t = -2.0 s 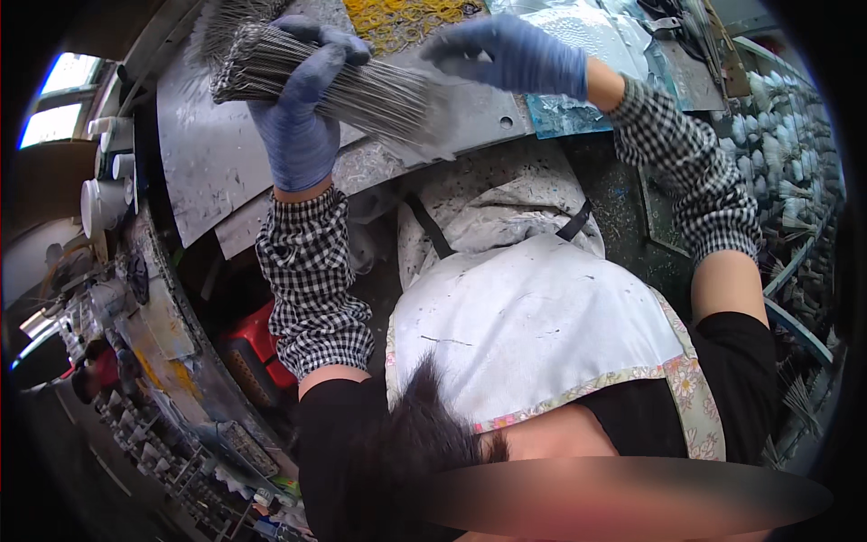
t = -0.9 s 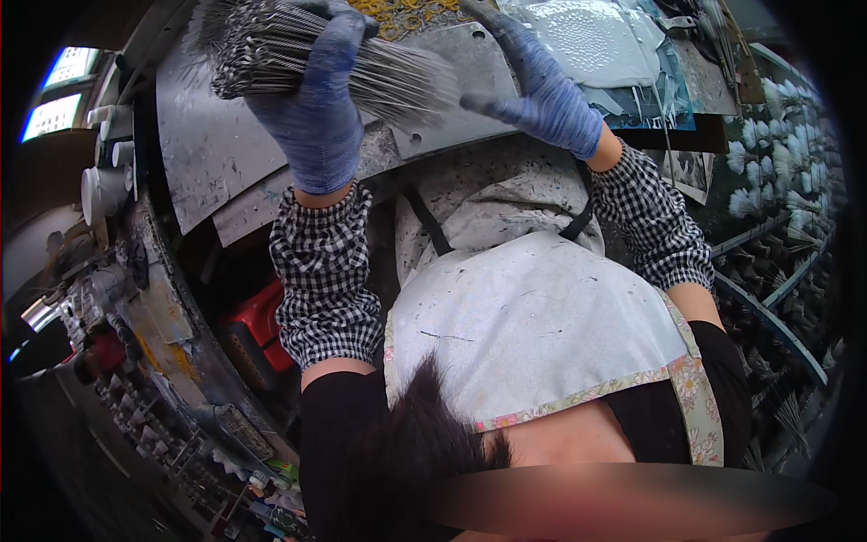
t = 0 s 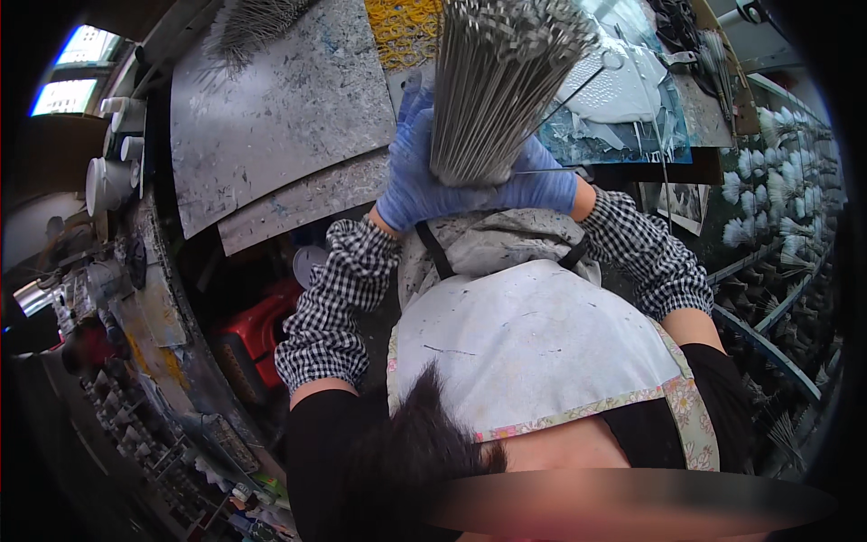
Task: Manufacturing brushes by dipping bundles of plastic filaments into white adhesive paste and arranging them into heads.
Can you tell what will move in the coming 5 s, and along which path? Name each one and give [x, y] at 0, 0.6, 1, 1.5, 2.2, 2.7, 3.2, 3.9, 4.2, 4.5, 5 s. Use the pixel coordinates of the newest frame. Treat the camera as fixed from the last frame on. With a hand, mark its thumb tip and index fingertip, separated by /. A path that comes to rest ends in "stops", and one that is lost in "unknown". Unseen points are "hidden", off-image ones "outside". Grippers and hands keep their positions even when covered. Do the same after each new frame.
bundle of wire-handled brushes: [494, 88] [460, 143] [463, 156] [461, 168] [464, 185] [442, 47] [461, 47] [460, 103] [467, 78] [520, 71] [589, 68]
left hand: [485, 189]/[462, 111] [491, 225]/[491, 205] [487, 225]/[492, 214] [528, 282]/[513, 223] [508, 204]/[479, 95] [480, 44]/[479, 31] [511, 39]/outside [512, 69]/[524, 46] [523, 16]/[539, 3] [509, 68]/[540, 56] [690, 36]/[688, 29]
right hand: [468, 207]/[454, 142] [486, 233]/[480, 220] [492, 240]/[471, 230] [496, 261]/[492, 191] [501, 268]/[476, 189] [431, 136]/[456, 70] [428, 99]/[438, 64] [434, 87]/[446, 52] [419, 96]/[424, 64] [434, 137]/[437, 94] [582, 47]/[591, 33]

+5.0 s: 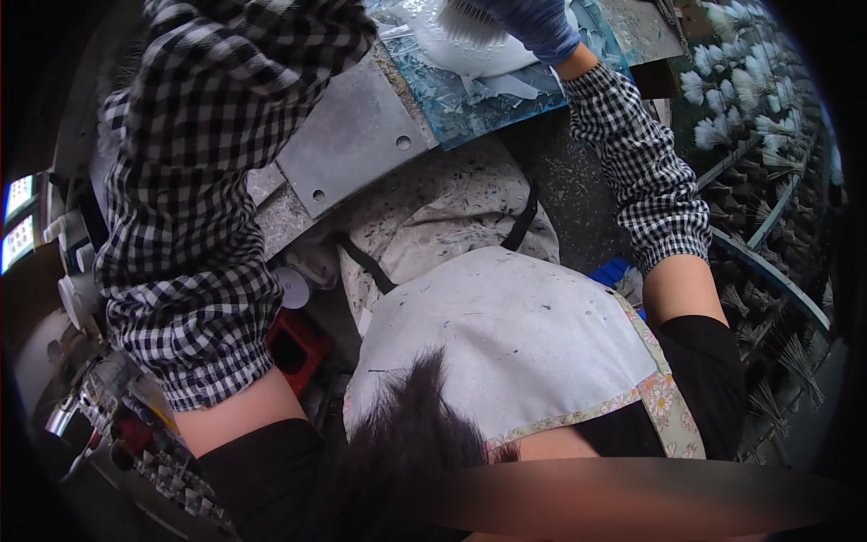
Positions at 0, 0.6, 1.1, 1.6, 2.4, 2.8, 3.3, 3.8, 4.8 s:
bundle of wire-handled brushes: [467, 16] [467, 23] [466, 20] [468, 22] [468, 25] outside outside [258, 148] [198, 146]
right hand: outside outside outside outside outside [455, 26]/outside [472, 11]/outside [307, 14]/[299, 4] [238, 60]/[207, 48]

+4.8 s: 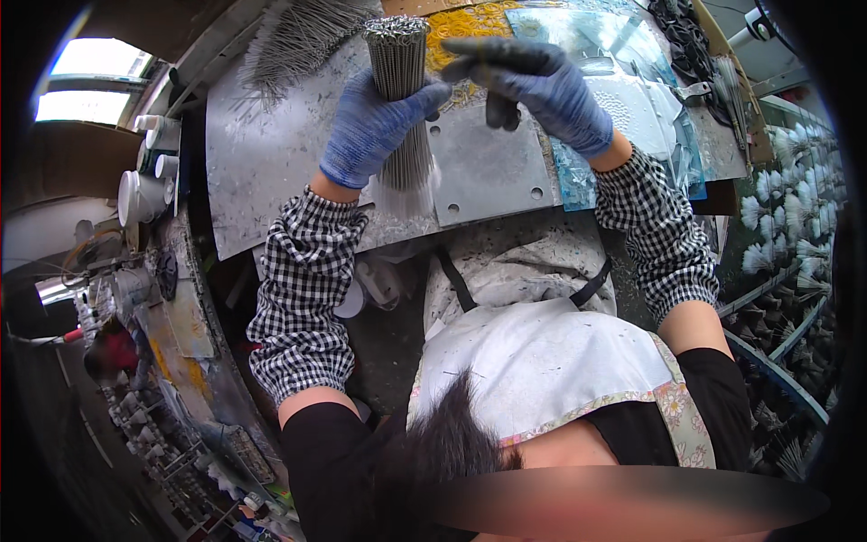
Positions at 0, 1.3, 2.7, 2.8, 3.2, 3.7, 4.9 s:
bundle of wire-handled brushes: [402, 115] [453, 168] [419, 156] [403, 160] [347, 188] [343, 199] [436, 183]
left hand: [444, 90]/[436, 86] [465, 190]/[463, 141] [411, 172]/[431, 159] [376, 183]/[406, 161] [322, 223]/[350, 193] [310, 234]/[324, 204] [379, 177]/[381, 147]
right hand: [483, 77]/[454, 54] [454, 159]/[444, 139] [482, 175]/[480, 166] [469, 178]/[467, 169] [468, 184]/[464, 175] [470, 187]/[466, 178] [669, 239]/[662, 235]

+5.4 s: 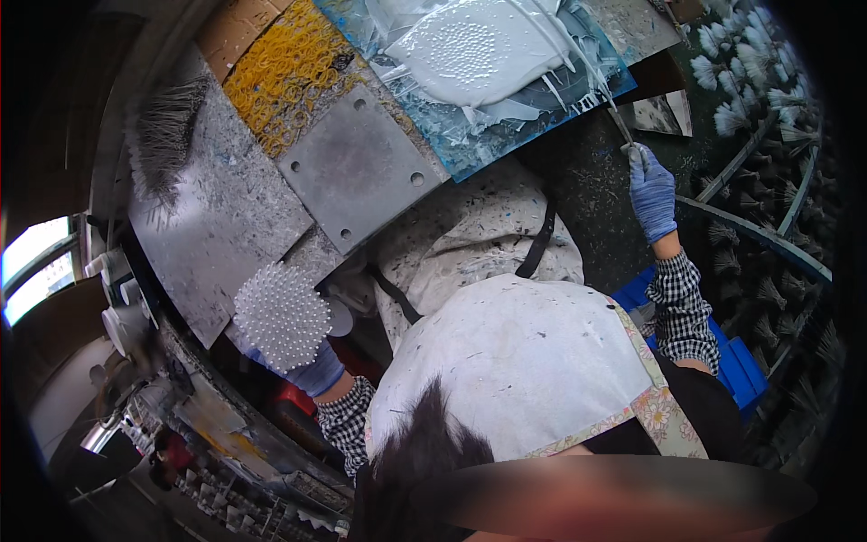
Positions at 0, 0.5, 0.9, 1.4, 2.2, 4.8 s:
bundle of wire-handled brushes: [282, 317] [292, 314] [291, 309] [272, 331] [270, 336] [464, 49]
long thin metal paste spreader: [589, 72] [575, 76] [569, 95] [510, 90] [477, 102] hidden
yellow rubber band: hidden hidden hidden [208, 392] [209, 410] hidden
left hand: [297, 302]/[254, 291] [270, 347]/[261, 315] [270, 337]/[268, 308] [234, 352]/[234, 320] [246, 345]/[223, 331] outside
right hand: [635, 155]/[631, 149] [625, 170]/[616, 153] [617, 179]/[615, 162] [588, 189]/[583, 182] [569, 201]/[563, 193] [447, 28]/outside

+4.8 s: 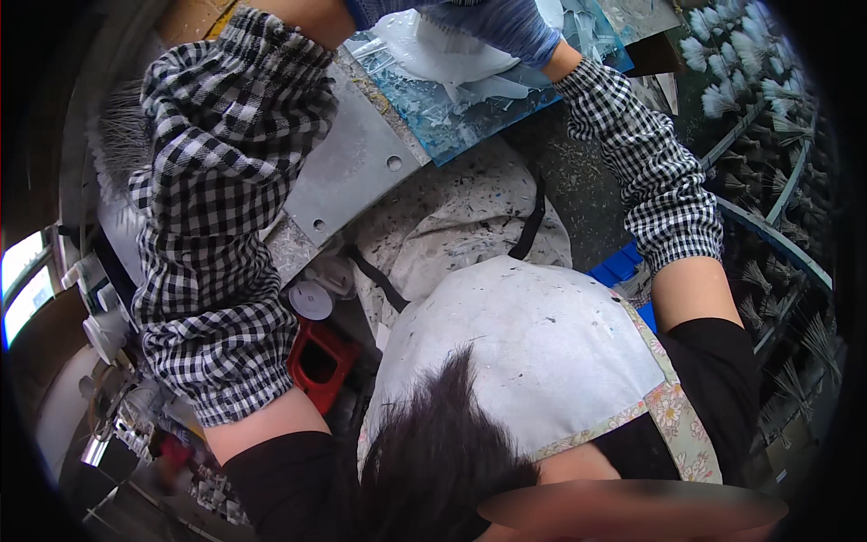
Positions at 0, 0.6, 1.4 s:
bundle of wire-handled brushes: [454, 27] [356, 57] [258, 164]
left hand: outside [310, 120]/[385, 101] [336, 170]/[291, 152]
right hand: [432, 3]/outside [357, 70]/[343, 13] [399, 233]/[366, 245]

